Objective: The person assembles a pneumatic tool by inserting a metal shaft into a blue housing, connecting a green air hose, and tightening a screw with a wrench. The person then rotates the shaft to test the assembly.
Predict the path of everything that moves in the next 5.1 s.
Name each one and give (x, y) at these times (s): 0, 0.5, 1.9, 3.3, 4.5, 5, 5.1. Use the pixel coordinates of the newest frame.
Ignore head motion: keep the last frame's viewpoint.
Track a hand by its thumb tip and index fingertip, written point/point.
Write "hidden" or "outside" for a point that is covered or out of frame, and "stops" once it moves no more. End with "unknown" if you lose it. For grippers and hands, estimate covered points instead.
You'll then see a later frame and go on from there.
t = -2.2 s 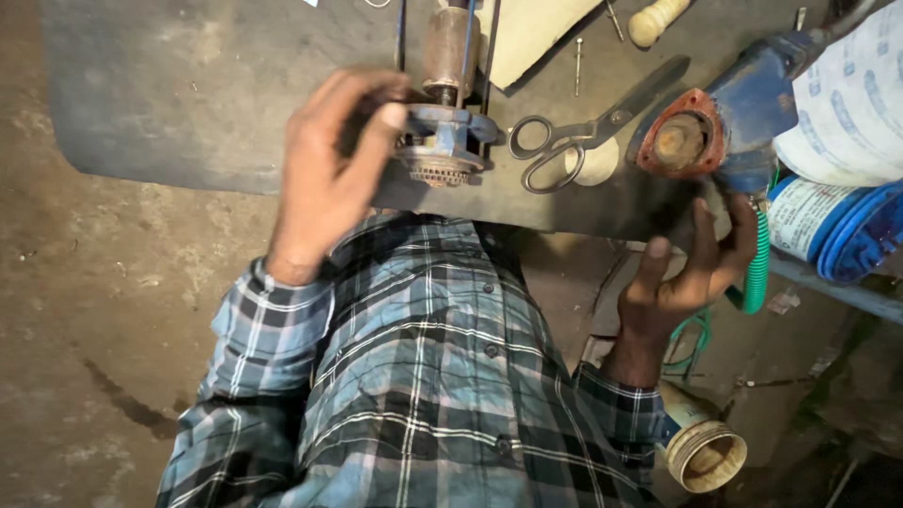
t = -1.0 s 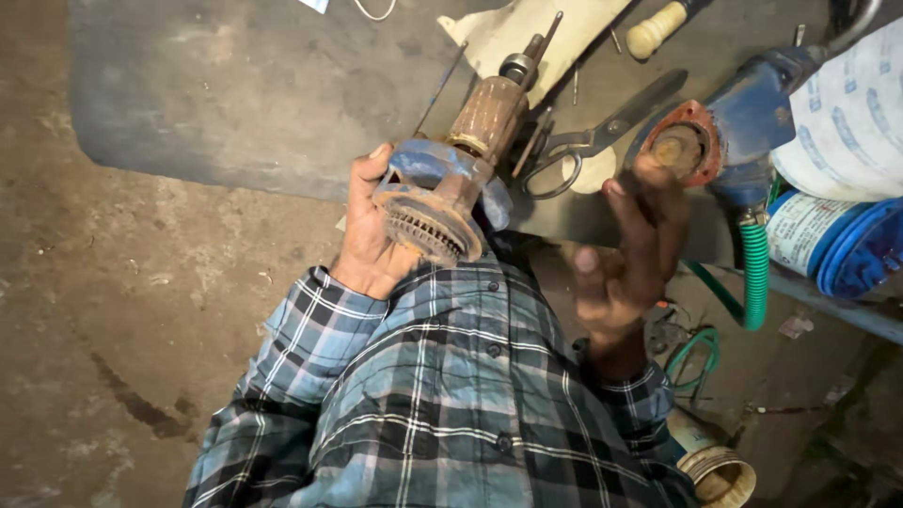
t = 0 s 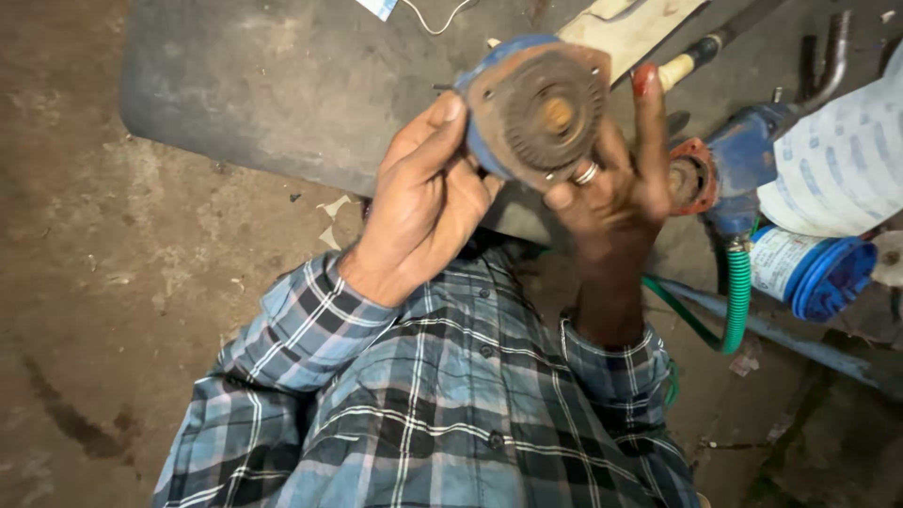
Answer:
metal rotor shaft assembly with impeller and blue bracket: (525, 120) (577, 61) (525, 189) (509, 208) (419, 142) (427, 144) (427, 144)
blue pump housing with metal pipe and green hose: (731, 164) (731, 164) (731, 164) (691, 151) (695, 256) (705, 246) (706, 247)
left hand: (445, 105)/(488, 104) (510, 71)/(538, 21) (477, 193)/(468, 148) (495, 225)/(457, 161) (424, 192)/(389, 114) (368, 214)/(343, 174) (426, 253)/(413, 226)
right hand: (552, 187)/(655, 77) (630, 108)/(692, 19) (508, 248)/(573, 154) (663, 223)/(771, 166) (626, 322)/(757, 354) (639, 314)/(775, 337) (641, 315)/(777, 340)

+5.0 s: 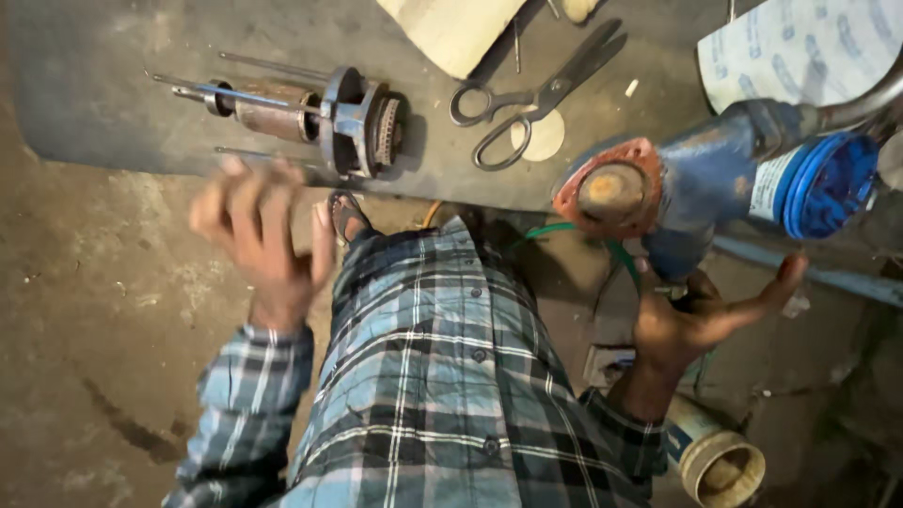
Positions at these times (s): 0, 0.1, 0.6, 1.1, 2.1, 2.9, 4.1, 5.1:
blue pump housing with metal pipe and green hose: (689, 181) (689, 181) (671, 223) (676, 242) (627, 115) (591, 208) (604, 174) (612, 166)
large metal scissors: (543, 99) (543, 99) (528, 97) (641, 51) hidden (655, 33) stops
left hand: (328, 202)/(297, 166) (388, 233)/(371, 207) (445, 159)/(460, 126) (604, 76)/(613, 52) (604, 124)/(572, 31) (701, 154)/(739, 81) (722, 122)/(759, 40) (681, 90)/(711, 22)
right hand: (637, 266)/(784, 270) (639, 265)/(788, 272) (636, 298)/(778, 306) (638, 308)/(793, 319) (619, 194)/(732, 199) (565, 280)/(662, 180) (598, 199)/(613, 159) (615, 193)/(630, 161)

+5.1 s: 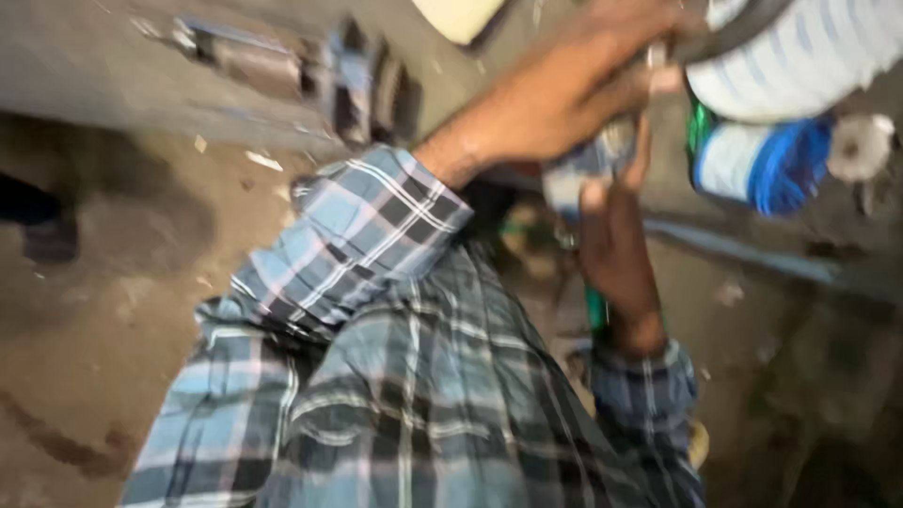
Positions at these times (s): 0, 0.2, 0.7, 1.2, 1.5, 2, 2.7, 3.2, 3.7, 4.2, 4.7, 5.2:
metal rotor shaft assembly with impeller and blue bracket: (310, 73) (310, 73) (310, 73) (310, 73) (310, 73) (310, 73) (334, 89) (339, 91) (387, 139) (408, 161) (418, 161) (427, 160)
blue pump housing with metal pipe and green hose: (595, 148) (595, 147) (574, 213) (660, 173) (676, 166) (619, 129) (611, 151) (591, 153) (559, 166) (561, 166) (553, 168) (551, 166)
left hand: (666, 73)/(693, 8) (663, 78)/(689, 11) (722, 157)/(694, 113) (688, 197)/(713, 138) (660, 156)/(684, 47) (286, 135)/(264, 53) (363, 84)/(392, 13) (349, 145)/(357, 29) (389, 195)/(392, 90) (415, 213)/(406, 128) (414, 216)/(407, 117) (428, 213)/(420, 122)
right hand: (593, 177)/(605, 148) (600, 181)/(645, 113) (552, 223)/(588, 173) (613, 211)/(694, 167) (598, 208)/(684, 150) (602, 195)/(646, 135) (583, 214)/(629, 173) (568, 222)/(622, 169) (537, 244)/(605, 174) (535, 237)/(591, 172) (529, 243)/(586, 172) (530, 242)/(580, 178)

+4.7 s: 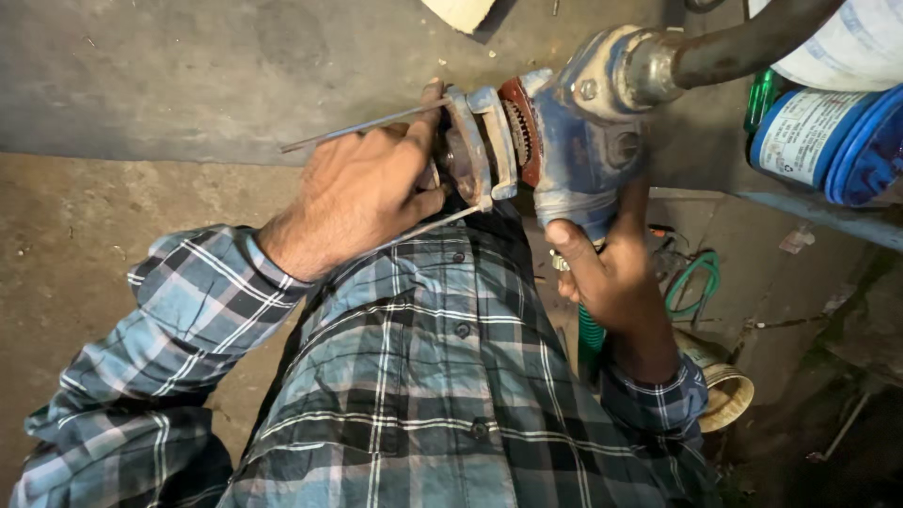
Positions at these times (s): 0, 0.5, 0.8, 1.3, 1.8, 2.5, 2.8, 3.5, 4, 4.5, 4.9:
metal rotor shaft assembly with impeller and blue bracket: (429, 161) (437, 162) (439, 162) (441, 160) (433, 162) (426, 165) (439, 143) (449, 142) (456, 144) (467, 133) (471, 131)
blue pump housing with metal pipe and green hose: (586, 141) (584, 137) (580, 142) (582, 154) (573, 159) (547, 160) (560, 146) (554, 142) (583, 147) (593, 156) (598, 126)
left hand: (436, 198)/(424, 92) (450, 197)/(437, 99) (454, 196)/(447, 98) (459, 191)/(446, 102) (459, 189)/(435, 82) (442, 195)/(419, 85) (448, 179)/(437, 68) (450, 177)/(444, 85) (470, 180)/(466, 72) (478, 166)/(482, 47) (491, 158)/(482, 45)
right hand: (556, 227)/(624, 142) (558, 224)/(618, 148) (558, 231)/(642, 131) (539, 244)/(605, 158) (534, 245)/(587, 158) (518, 245)/(576, 152) (522, 221)/(610, 114) (515, 233)/(607, 129) (533, 232)/(587, 168) (548, 234)/(627, 132) (555, 230)/(621, 143)

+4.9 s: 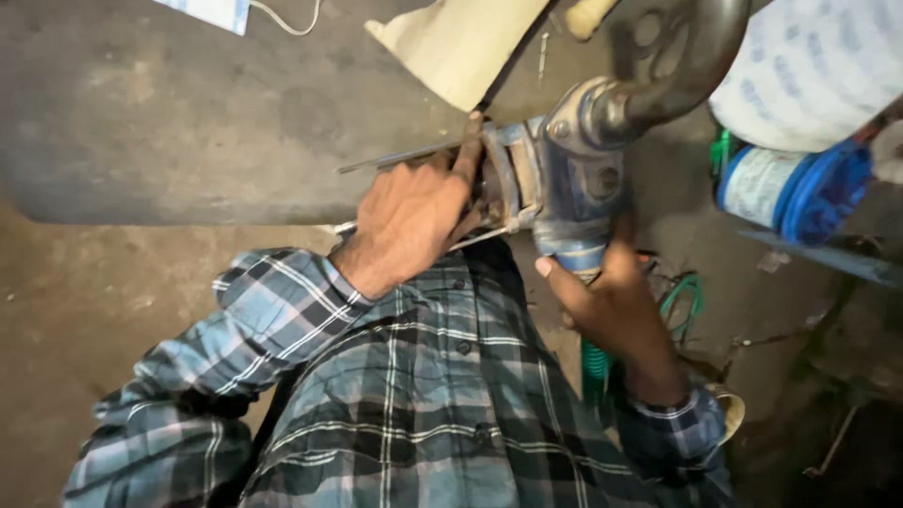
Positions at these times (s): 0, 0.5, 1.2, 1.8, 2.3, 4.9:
metal rotor shaft assembly with impeller and blue bracket: (468, 186) (447, 174) (433, 165) (450, 163) (471, 162) (437, 148)
blue pump housing with metal pipe and green hose: (581, 172) (557, 154) (521, 128) (559, 138) (575, 129) (518, 103)
left hand: (484, 203)/(474, 105) (478, 248)/(447, 126) (458, 215)/(454, 97) (468, 199)/(479, 99) (492, 208)/(494, 103) (496, 190)/(507, 63)
right hand: (546, 267)/(603, 186) (526, 258)/(594, 155) (653, 204)/(602, 123) (561, 225)/(604, 123) (557, 231)/(623, 116) unknown

